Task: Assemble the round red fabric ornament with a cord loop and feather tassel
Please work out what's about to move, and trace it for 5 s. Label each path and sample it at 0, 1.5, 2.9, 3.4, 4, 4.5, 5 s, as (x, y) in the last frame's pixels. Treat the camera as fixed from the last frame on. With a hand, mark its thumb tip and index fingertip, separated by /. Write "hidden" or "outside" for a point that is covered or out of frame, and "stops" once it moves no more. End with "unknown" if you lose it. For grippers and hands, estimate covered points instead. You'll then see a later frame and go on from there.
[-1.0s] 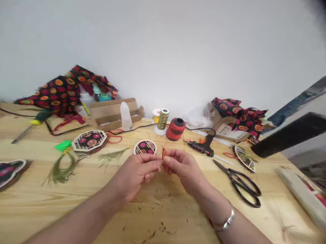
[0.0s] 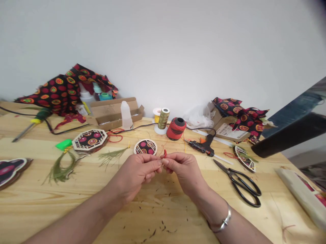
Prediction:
red cord loop: (164, 155) (162, 155) (160, 166) (143, 166) (152, 145) (155, 149) (155, 149)
right hand: (162, 161)/(162, 161) (165, 158)/(167, 163) (164, 163)/(169, 171) (145, 161)/(152, 169) (154, 143)/(158, 150) (156, 146)/(158, 152) (157, 147)/(158, 152)

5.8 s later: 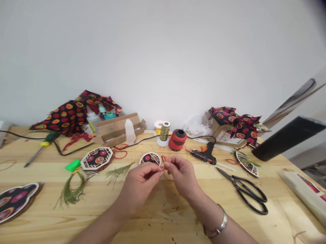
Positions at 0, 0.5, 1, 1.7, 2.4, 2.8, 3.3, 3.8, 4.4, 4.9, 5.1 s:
right hand: (165, 163)/(165, 168) (165, 162)/(166, 169) (165, 162)/(168, 168) (164, 167)/(165, 171) (165, 166)/(165, 171) (164, 167)/(164, 171) (163, 168)/(165, 172) (163, 167)/(165, 172) (164, 166)/(164, 175) (168, 169)/(169, 175) (167, 170)/(167, 176)

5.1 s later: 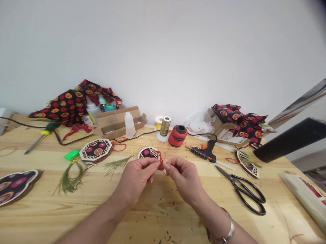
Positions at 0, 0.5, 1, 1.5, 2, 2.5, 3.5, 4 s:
right hand: (165, 165)/(164, 171) (164, 171)/(160, 174) (173, 165)/(173, 170) (166, 166)/(166, 164) (167, 170)/(163, 172) (167, 175)/(161, 174) (166, 163)/(164, 167) (163, 167)/(162, 169)

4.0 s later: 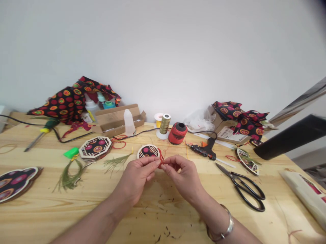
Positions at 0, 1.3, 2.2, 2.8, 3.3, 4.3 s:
right hand: (163, 165)/(162, 166) (169, 162)/(163, 159) (170, 159)/(168, 163) (170, 162)/(165, 165) (171, 155)/(166, 160) (163, 163)/(165, 167)

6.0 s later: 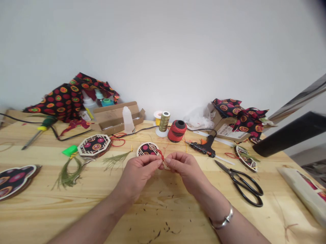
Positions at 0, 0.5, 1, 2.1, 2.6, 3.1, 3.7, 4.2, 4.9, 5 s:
right hand: (166, 159)/(166, 164) (171, 156)/(173, 163) (166, 156)/(164, 158) (165, 164)/(162, 167) (165, 171)/(161, 169) (168, 164)/(163, 165) (163, 163)/(163, 160) (167, 161)/(165, 155) (162, 163)/(158, 162) (163, 162)/(159, 162)

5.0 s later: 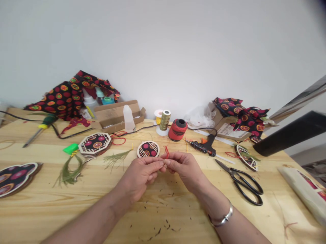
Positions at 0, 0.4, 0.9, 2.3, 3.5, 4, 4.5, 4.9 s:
left hand: (166, 162)/(167, 164) (166, 162)/(166, 164) (166, 162)/(167, 164) (160, 165)/(165, 167) (158, 161)/(161, 152) (163, 163)/(167, 160) (163, 163)/(168, 158) (162, 163)/(168, 161)
right hand: (163, 161)/(160, 160) (164, 161)/(165, 164) (167, 157)/(169, 164) (167, 158)/(168, 164) (167, 161)/(164, 161) stops

